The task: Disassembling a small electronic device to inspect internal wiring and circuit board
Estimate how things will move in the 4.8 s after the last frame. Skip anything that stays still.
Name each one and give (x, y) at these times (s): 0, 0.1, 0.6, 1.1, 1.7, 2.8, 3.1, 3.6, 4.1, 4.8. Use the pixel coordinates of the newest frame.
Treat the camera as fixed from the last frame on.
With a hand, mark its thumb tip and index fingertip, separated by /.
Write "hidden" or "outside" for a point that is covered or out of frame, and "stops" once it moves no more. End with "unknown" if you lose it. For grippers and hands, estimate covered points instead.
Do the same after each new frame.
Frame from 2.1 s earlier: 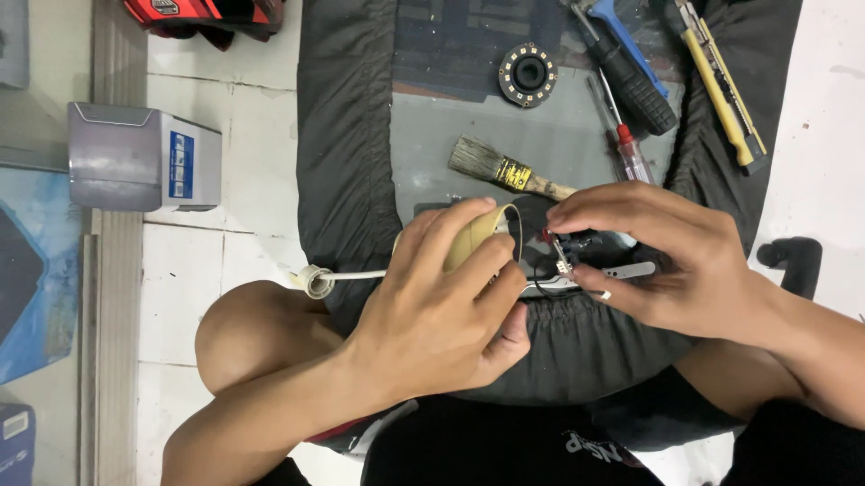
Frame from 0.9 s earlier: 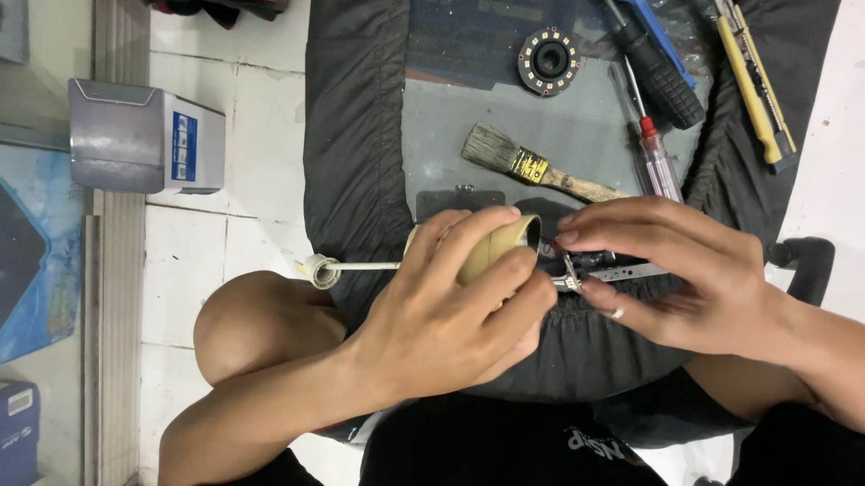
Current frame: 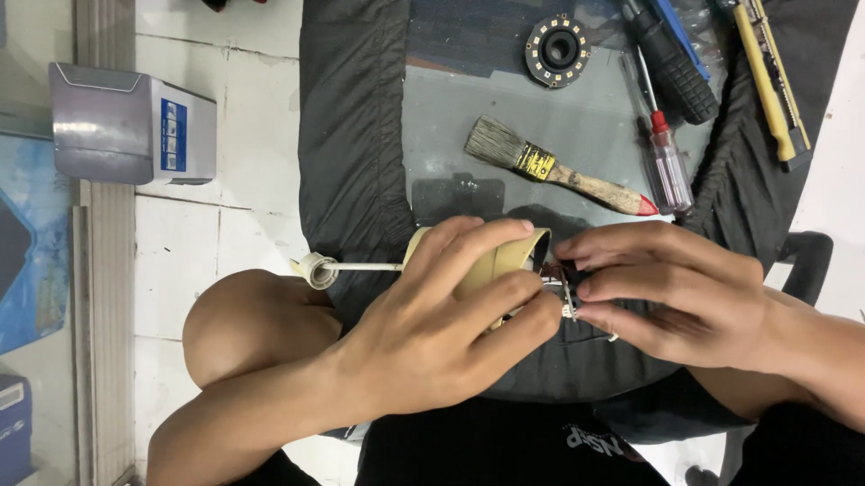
cream cylindrical camera housing with cable: (487, 263) (485, 264) (480, 265) (473, 268) (465, 267) (448, 265) stops
small circuit board with black lens and wires: (569, 289) (569, 291) (563, 298) (555, 297) (556, 293) (550, 296) (550, 297) (550, 297) (559, 296) (572, 290)
left hand: (544, 297)/(534, 307) (549, 308)/(538, 310) (551, 324)/(528, 324) (529, 326)/(528, 319) (537, 309)/(522, 307) (519, 306)/(519, 306) (524, 308)/(514, 309) (530, 302)/(510, 309) (519, 300)/(517, 308) (509, 303)/(510, 308)
right hand: (584, 317)/(585, 286) (587, 320)/(581, 293) (586, 324)/(582, 302) (570, 325)/(569, 300) (572, 324)/(576, 297) (564, 336)/(572, 276) (565, 337)/(568, 277) (565, 336)/(571, 276) (563, 329)/(574, 268) (599, 317)/(589, 269)

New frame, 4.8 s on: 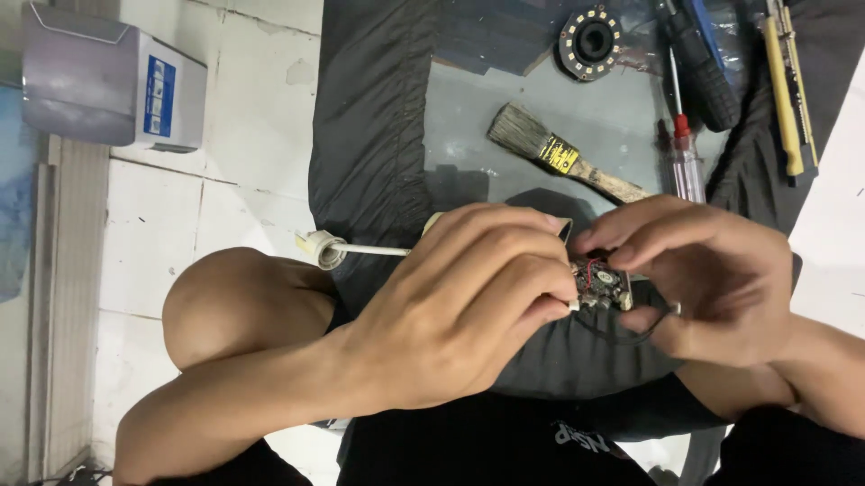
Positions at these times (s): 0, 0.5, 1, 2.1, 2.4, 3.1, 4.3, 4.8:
cream cylindrical camera housing with cable: (493, 251) (523, 263) (518, 262) (496, 255) (487, 255) (483, 250) (489, 252) (490, 252)
small circuit board with black lens and wires: (600, 283) (606, 296) (616, 300) (596, 291) (594, 301) (585, 306) (582, 307) (578, 309)
left hand: (560, 289)/(556, 295) (557, 299)/(571, 297) (562, 311)/(568, 303) (566, 313)/(555, 314) (548, 317)/(551, 317) (550, 312)/(544, 317) (572, 318)/(540, 325) (564, 313)/(554, 315)
right hand: (625, 313)/(622, 263) (631, 330)/(634, 284) (645, 329)/(648, 288) (605, 329)/(613, 277) (594, 341)/(611, 281) (582, 339)/(603, 279) (579, 345)/(597, 288) (580, 345)/(589, 292)

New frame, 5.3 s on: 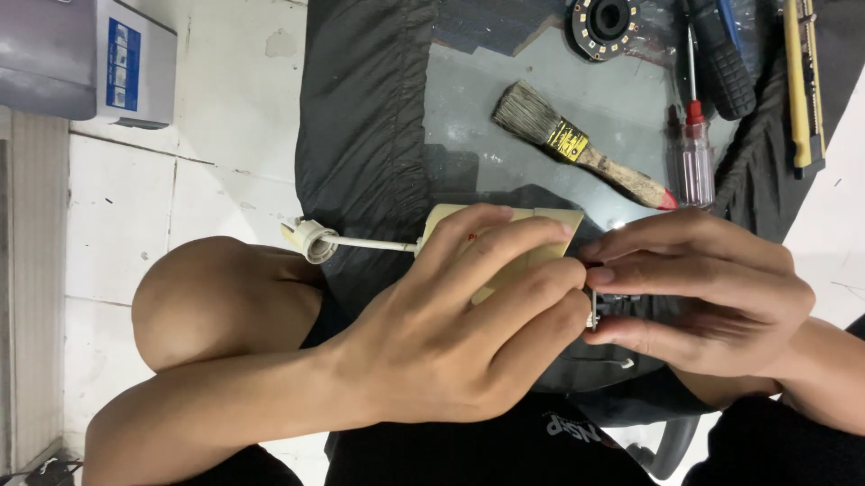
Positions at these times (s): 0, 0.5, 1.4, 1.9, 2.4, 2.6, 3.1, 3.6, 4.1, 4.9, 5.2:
cream cylindrical camera housing with cable: (500, 247) (508, 250) (534, 329) (538, 353) (534, 351) (535, 347) (539, 346) (554, 340) (540, 344) (555, 352) (539, 355)
small circuit board with black lens and wires: (593, 300) (595, 296) (593, 360) (557, 376) (546, 373) (546, 370) (552, 366) (551, 366) (548, 379) (562, 390) (552, 390)
left hand: (591, 302)/(556, 309) (589, 352)/(571, 291) (549, 382)/(567, 282) (561, 425)/(566, 307) (559, 404)/(576, 307) (558, 398)/(577, 305) (563, 399)/(582, 300) (582, 420)/(587, 326) (582, 394)/(568, 352) (585, 430)/(576, 360) (579, 425)/(575, 358)
right hand: (586, 337)/(607, 274) (590, 338)/(604, 263) (632, 396)/(614, 359) (593, 408)/(590, 374) (582, 388)/(570, 374) (590, 396)/(574, 371) (598, 383)/(582, 364) (592, 370)/(583, 354) (574, 374)/(575, 358) (615, 406)/(598, 390) (597, 403)/(581, 380)

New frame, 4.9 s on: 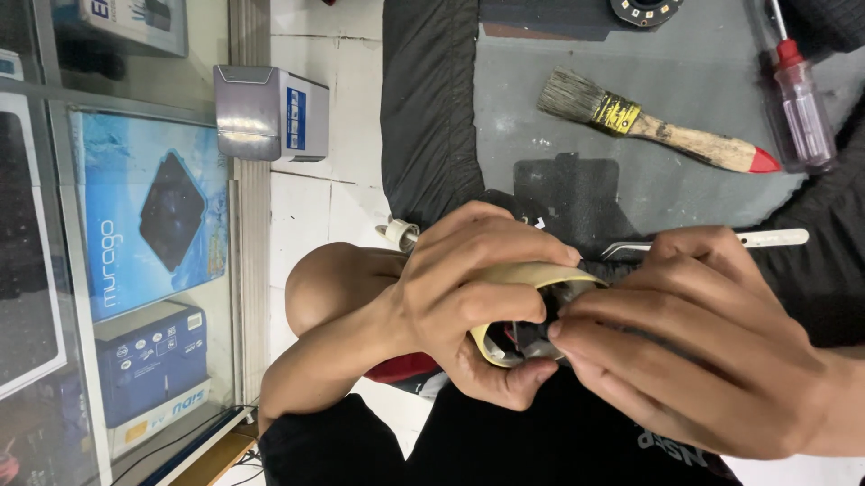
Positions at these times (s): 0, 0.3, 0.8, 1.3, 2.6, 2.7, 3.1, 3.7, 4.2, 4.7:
cream cylindrical camera housing with cable: (524, 297) (515, 300) (505, 320) (510, 311) (513, 312) (512, 313) (507, 324) stops
small circuit board with black lens and wires: (538, 332) (533, 334) (574, 346) (552, 343) (541, 340) (540, 341) (578, 346) (583, 349) (582, 351) (574, 345)
left hand: (552, 365)/(541, 303) (554, 365)/(541, 302) (528, 397)/(516, 331) (572, 412)/(528, 306) (579, 423)/(532, 310) (579, 421)/(532, 311) (563, 439)/(513, 329) (563, 435)/(512, 338) (560, 426)/(517, 335) (568, 431)/(521, 329)
right hand: (582, 348)/(578, 338) (573, 348)/(562, 327) (600, 388)/(596, 348) (568, 373)/(578, 328) (596, 399)/(553, 356) (596, 399)/(553, 357) (599, 392)/(595, 351) (603, 381)/(610, 346) (610, 387)/(610, 341) (598, 395)/(602, 330)

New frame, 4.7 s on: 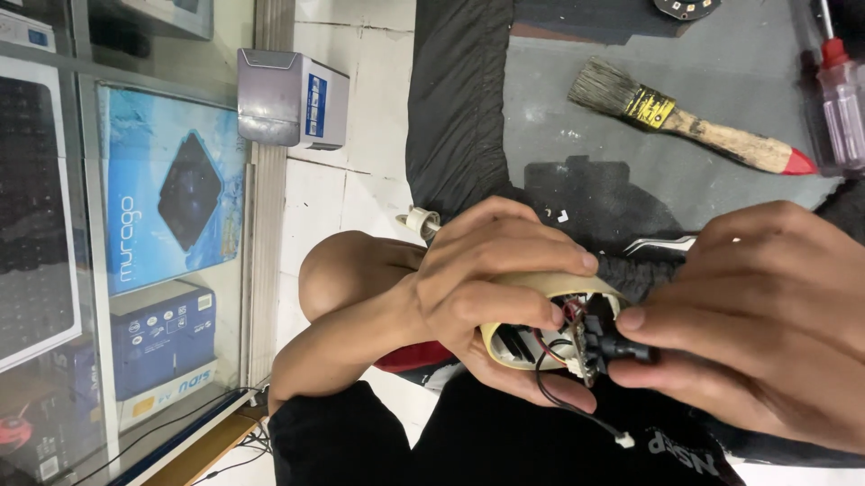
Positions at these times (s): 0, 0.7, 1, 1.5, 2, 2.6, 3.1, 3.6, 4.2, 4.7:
cream cylindrical camera housing with cable: (535, 306) (537, 304) (533, 307) (540, 314) (548, 306) (552, 291) (549, 280) (560, 260) (556, 261) (544, 279)
small circuit board with black lens and wires: (595, 335) (579, 327) (589, 331) (594, 343) (598, 336) (597, 319) (602, 307) (605, 273) (581, 280) (630, 298)
left hand: (587, 417)/(548, 310) (605, 391)/(557, 301) (601, 400)/(554, 304) (585, 378)/(572, 323) (575, 358)/(575, 322) (587, 343)/(580, 306) (611, 339)/(590, 281) (634, 332)/(602, 233) (624, 311)/(613, 224) (618, 351)/(587, 253)
right hand: (618, 385)/(625, 321) (605, 366)/(591, 336) (612, 367)/(613, 337) (612, 384)/(598, 351) (611, 373)/(618, 339) (616, 356)/(615, 326) (634, 338)/(616, 301) (661, 310)/(635, 275) (621, 307)/(609, 279) (637, 328)/(662, 292)

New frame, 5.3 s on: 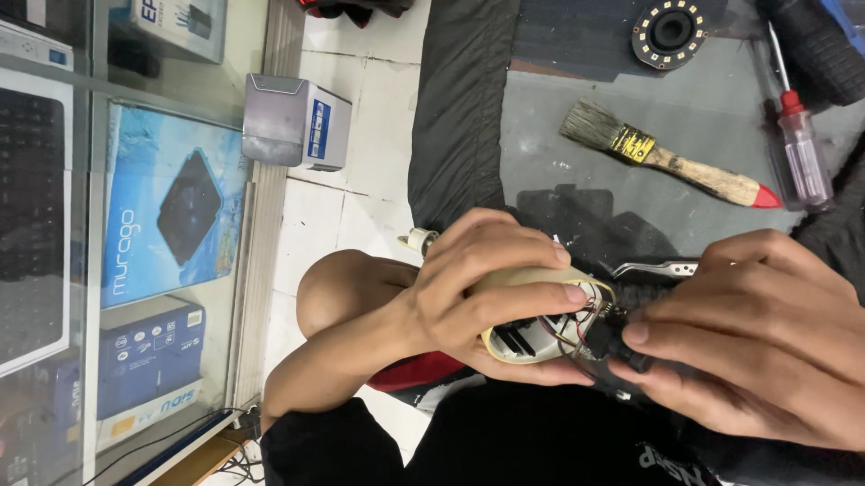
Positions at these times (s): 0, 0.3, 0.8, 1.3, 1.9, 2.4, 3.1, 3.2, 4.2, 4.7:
cream cylindrical camera housing with cable: (535, 305) (537, 306) (536, 303) (534, 304) (541, 304) (534, 305) (533, 308) (532, 310) (528, 319) (524, 322)
small circuit board with black lens and wires: (611, 333) (599, 338) (584, 333) (592, 336) (567, 329) (551, 318) (548, 321) (549, 323) (535, 337) (535, 343)
left hand: (597, 375)/(571, 288) (596, 372)/(574, 293) (599, 367)/(580, 290) (591, 380)/(544, 325) (579, 365)/(516, 323) (596, 384)/(525, 321) (586, 379)/(527, 319) (550, 327)/(535, 301) (575, 396)/(493, 330) (515, 330)/(498, 332)
right hand: (617, 363)/(634, 327) (618, 373)/(623, 329) (608, 362)/(612, 319) (601, 369)/(618, 326) (583, 351)/(591, 321) (572, 339)/(572, 308) (563, 317)/(564, 299) (566, 325)/(568, 301) (571, 361)/(558, 331) (568, 350)/(561, 331)

